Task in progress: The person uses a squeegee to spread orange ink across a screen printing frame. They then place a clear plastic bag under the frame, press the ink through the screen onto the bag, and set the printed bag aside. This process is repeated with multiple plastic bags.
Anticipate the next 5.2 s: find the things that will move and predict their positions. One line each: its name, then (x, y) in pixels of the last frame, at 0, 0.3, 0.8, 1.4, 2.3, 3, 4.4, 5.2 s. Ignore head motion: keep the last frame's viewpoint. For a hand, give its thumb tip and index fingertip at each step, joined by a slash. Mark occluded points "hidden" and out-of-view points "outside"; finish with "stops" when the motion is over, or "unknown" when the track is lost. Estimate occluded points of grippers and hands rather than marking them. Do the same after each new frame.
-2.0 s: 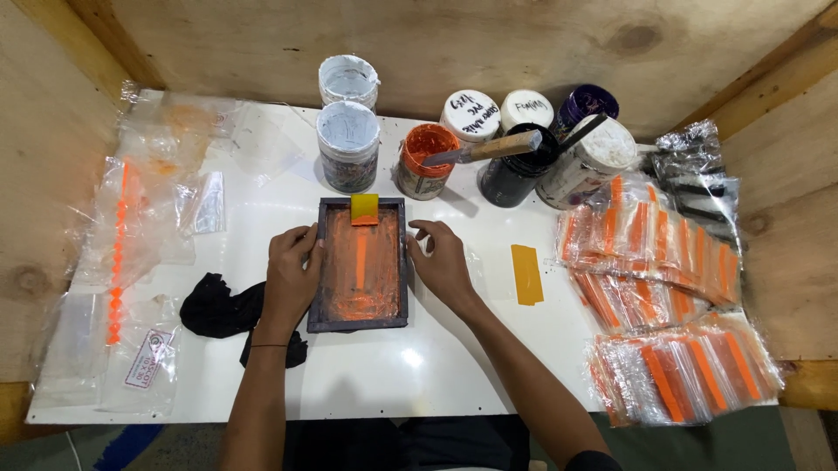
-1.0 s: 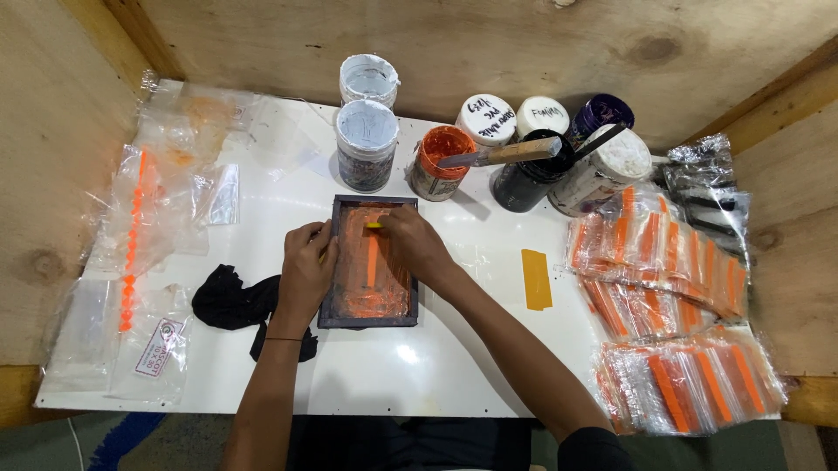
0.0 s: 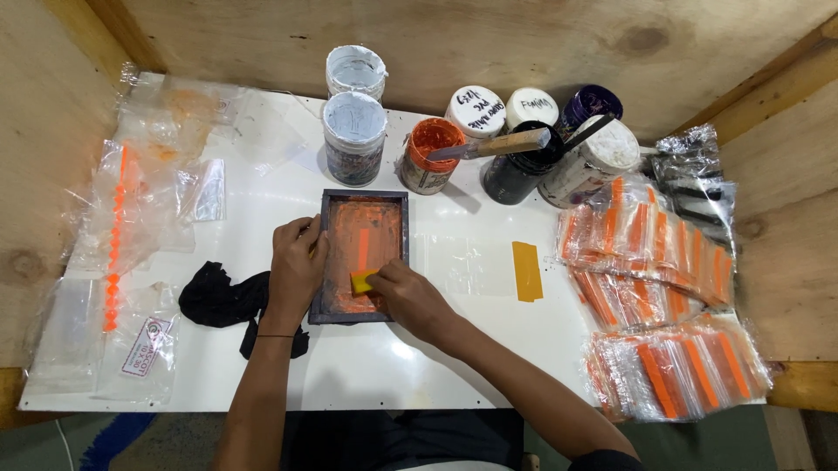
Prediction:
small yellow squeegee: (363, 281) (364, 301) (362, 252) (357, 209) (344, 272) (367, 297) (379, 259) (367, 265)
right hand: (374, 296)/(366, 286) (380, 311)/(369, 306) (375, 251)/(363, 246) (369, 211)/(362, 207) (354, 282)/(346, 275) (375, 302)/(366, 295) (396, 261)/(386, 260) (378, 273)/(369, 266)

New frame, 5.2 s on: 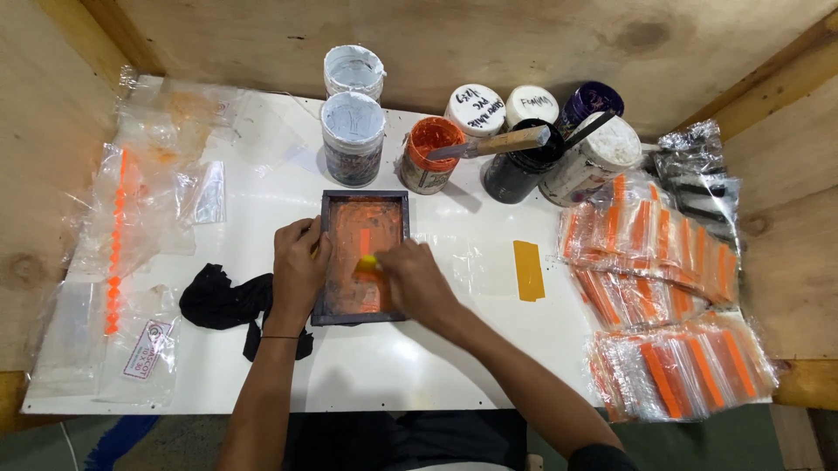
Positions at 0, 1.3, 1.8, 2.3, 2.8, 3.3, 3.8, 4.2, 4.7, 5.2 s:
small yellow squeegee: (368, 264) (362, 261) (362, 307) (373, 229) (362, 201) stops
right hand: (379, 272)/(370, 266) (372, 268)/(364, 263) (382, 309)/(368, 308) (388, 234)/(371, 224) (376, 197)/(370, 187) (431, 240)/(426, 231) (430, 267)/(430, 249) stops

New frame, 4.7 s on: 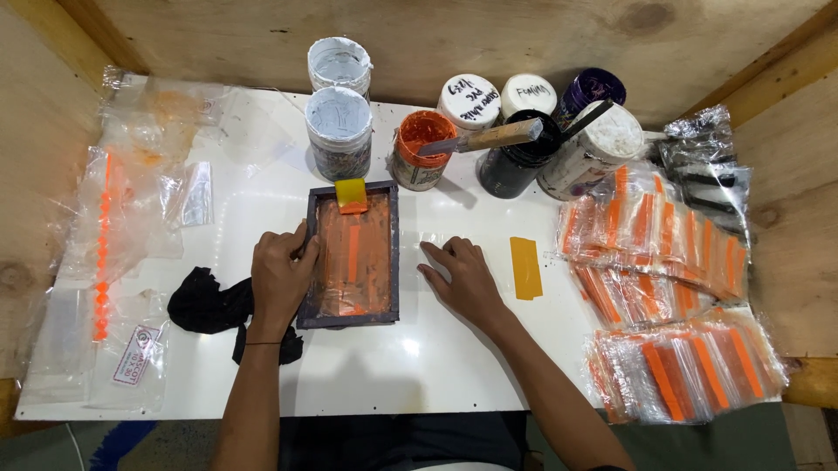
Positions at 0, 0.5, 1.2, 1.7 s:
small yellow squeegee: (351, 196) (350, 195) (390, 202) (420, 198)
dark screen printing frame with orange ink: (351, 254) (349, 253) (385, 267) (422, 257)
left hand: (315, 240)/(307, 228) (313, 239)/(306, 229) (348, 248)/(338, 228) (335, 247)/(338, 237)
right hand: (423, 267)/(421, 246) (424, 266)/(422, 247) (423, 263)/(443, 225) (459, 243)/(461, 214)

